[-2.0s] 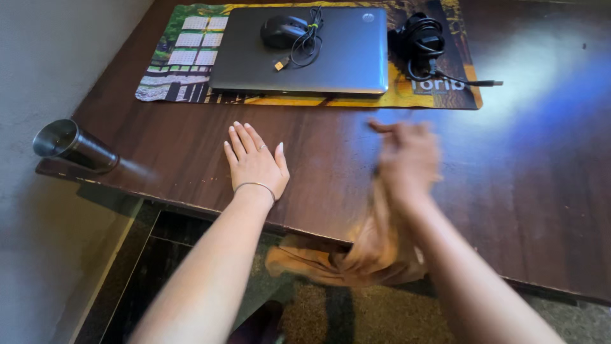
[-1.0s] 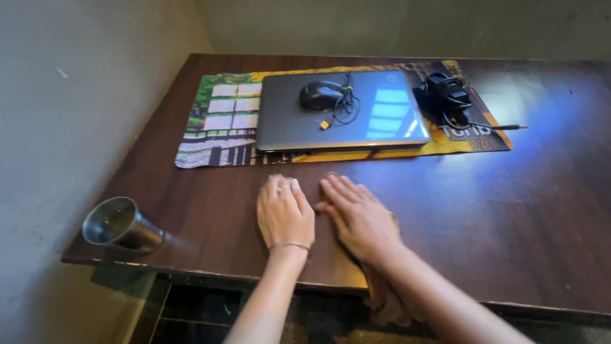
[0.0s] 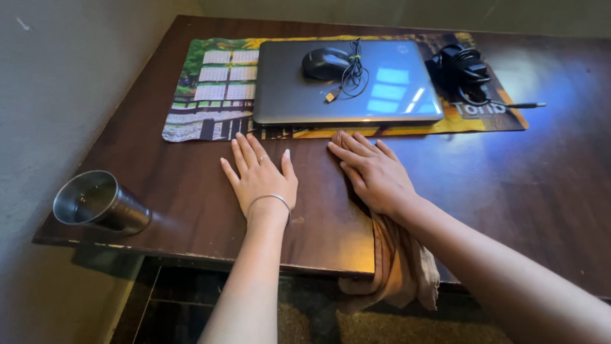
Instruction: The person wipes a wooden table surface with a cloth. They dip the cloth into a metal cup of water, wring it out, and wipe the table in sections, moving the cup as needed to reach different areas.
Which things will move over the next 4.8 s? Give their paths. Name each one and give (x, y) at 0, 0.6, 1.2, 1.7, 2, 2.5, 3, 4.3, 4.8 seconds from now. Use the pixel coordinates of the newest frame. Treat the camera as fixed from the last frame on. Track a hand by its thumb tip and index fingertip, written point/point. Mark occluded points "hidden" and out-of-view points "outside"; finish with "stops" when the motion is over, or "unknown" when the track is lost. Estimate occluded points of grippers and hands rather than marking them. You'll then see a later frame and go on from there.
tan cloth: (399, 258) (391, 247) (387, 246) (371, 231) (363, 235) (359, 224) (364, 245) (346, 268) (363, 241)
left hand: (285, 153)/(246, 134) (292, 162)/(259, 138) (287, 165)/(254, 142) (288, 167)/(255, 145) (289, 167)/(255, 144) (285, 165)/(257, 142) (275, 165)/(254, 142) (272, 169)/(252, 146) (271, 164)/(251, 140)
right hand: (345, 166)/(332, 141) (344, 173)/(333, 144) (321, 184)/(303, 157) (320, 183)/(301, 157) (311, 178)/(297, 149) (312, 172)/(297, 145) (316, 188)/(297, 154) (309, 195)/(294, 157) (366, 181)/(358, 146)

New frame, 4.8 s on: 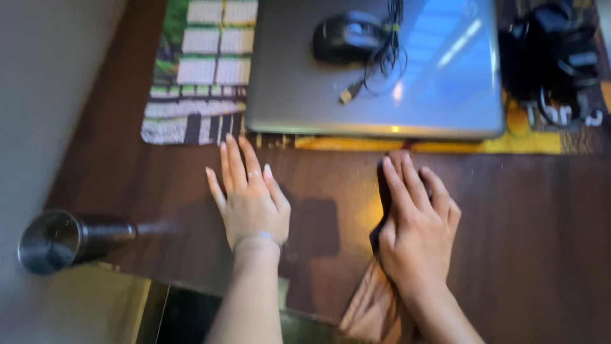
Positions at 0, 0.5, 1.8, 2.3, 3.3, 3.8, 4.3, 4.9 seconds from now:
tan cloth: (377, 301) (352, 316) (380, 297) (412, 289) (415, 311) (446, 333) (487, 326) (526, 317)
left hand: (267, 172)/(241, 139) (268, 177)/(243, 146) (266, 172)/(240, 140) (264, 171)/(238, 139) (268, 175)/(242, 144) (304, 180)/(245, 165) (369, 166)/(310, 171) (367, 169)/(325, 152)
right hand: (393, 206)/(387, 158) (353, 225)/(330, 173) (403, 180)/(414, 159) (466, 193)/(467, 177) (450, 183)/(461, 162) (492, 223)/(489, 179) (552, 212)/(556, 194) outside

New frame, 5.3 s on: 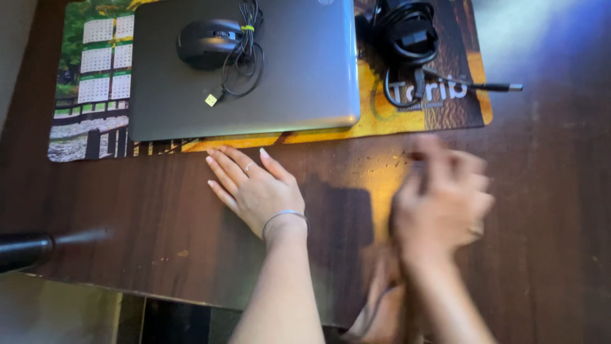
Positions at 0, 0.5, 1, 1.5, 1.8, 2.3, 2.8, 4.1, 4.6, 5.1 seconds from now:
tan cloth: (387, 296) (411, 270) (370, 275) (428, 225) (417, 249) (428, 264) (431, 248) (566, 214) outside outside
left hand: (262, 154)/(220, 145) (261, 154)/(221, 143) (257, 151)/(216, 140) (259, 152)/(218, 143) (264, 149)/(223, 141) (261, 141)/(220, 133) (264, 143)/(223, 136) (441, 113)/(428, 79) (510, 43)/(476, 10) (501, 56)/(466, 20)
right hand: (421, 173)/(419, 145) (469, 145)/(471, 132) (378, 163)/(381, 154) (355, 171)/(360, 154) (404, 146)/(395, 124) (385, 159)/(398, 150) (368, 170)/(375, 162) outside outside (557, 34)/(546, 23)

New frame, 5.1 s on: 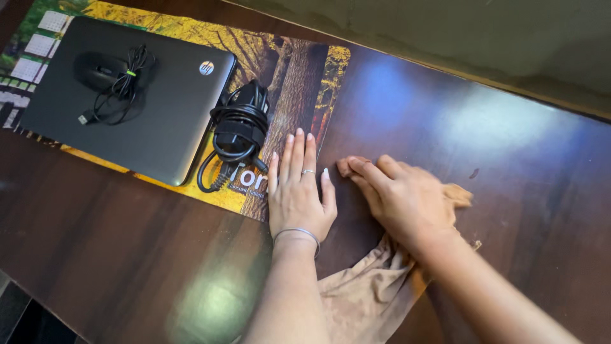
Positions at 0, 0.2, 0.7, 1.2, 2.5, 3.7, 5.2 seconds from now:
tan cloth: (377, 282) (385, 264) (396, 259) (424, 208) (422, 196) (452, 217) (376, 188)
left hand: (325, 172)/(307, 132) (324, 174)/(306, 133) (319, 173)/(309, 132) (319, 176)/(309, 131) (322, 180)/(309, 133) (345, 125)/(297, 88) (302, 106)/(300, 82)
right hand: (361, 174)/(354, 162) (405, 138)/(408, 132) (380, 185)/(387, 184) (324, 157)/(327, 148) (347, 136)/(346, 121) (408, 142)/(419, 119) (360, 62)/(365, 54)

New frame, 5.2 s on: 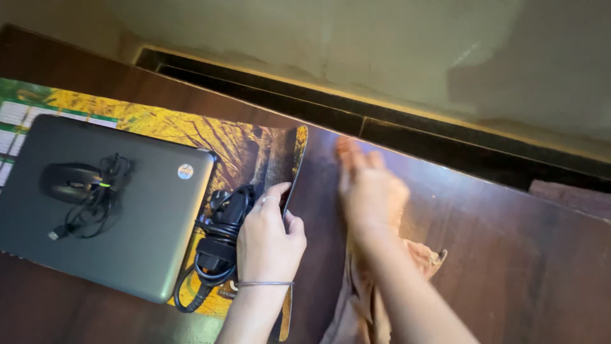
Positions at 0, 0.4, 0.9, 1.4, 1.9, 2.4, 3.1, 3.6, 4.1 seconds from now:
tan cloth: (372, 291) (398, 301) outside outside outside (466, 331) (467, 291) (506, 315) (465, 335)
left hand: (291, 214)/(287, 188) (330, 235)/(303, 185) (349, 272)/(303, 184) (351, 278)/(301, 183) (352, 275)/(303, 181) (341, 275)/(303, 181) stops
right hand: (345, 157)/(350, 147) (467, 198)/(477, 189) (378, 294)/(370, 267) (463, 276)/(461, 272) (546, 289)/(565, 308) (347, 276)/(360, 278) (360, 207)/(375, 206) (428, 204)/(439, 205) (531, 194)/(540, 202)

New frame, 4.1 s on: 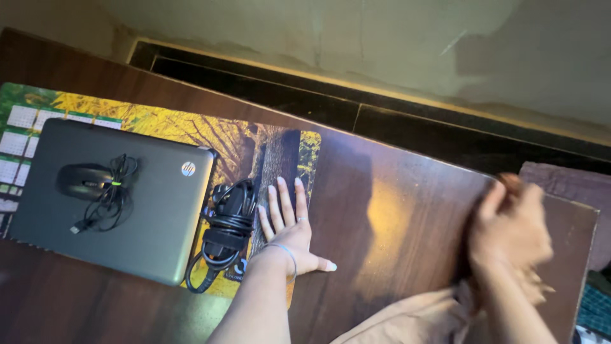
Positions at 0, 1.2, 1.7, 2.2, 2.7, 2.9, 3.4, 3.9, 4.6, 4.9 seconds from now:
tan cloth: (444, 313) (437, 314) outside outside outside outside outside outside outside outside
left hand: (334, 268)/(293, 180) (329, 267)/(289, 176) (329, 263)/(295, 176) (345, 333)/(337, 224) (349, 329)/(334, 224) (347, 330)/(333, 224) (354, 332)/(334, 223) (353, 332)/(338, 223) (358, 331)/(340, 224) (355, 335)/(340, 226)
right hand: (501, 184)/(509, 191) (356, 256)/(360, 237) (505, 290)/(517, 280) (424, 320)/(426, 299) (397, 301)/(411, 276) (420, 282)/(425, 258) (430, 270)/(442, 251) (517, 256)/(527, 226) (522, 280)/(557, 256) (382, 288)/(395, 251)

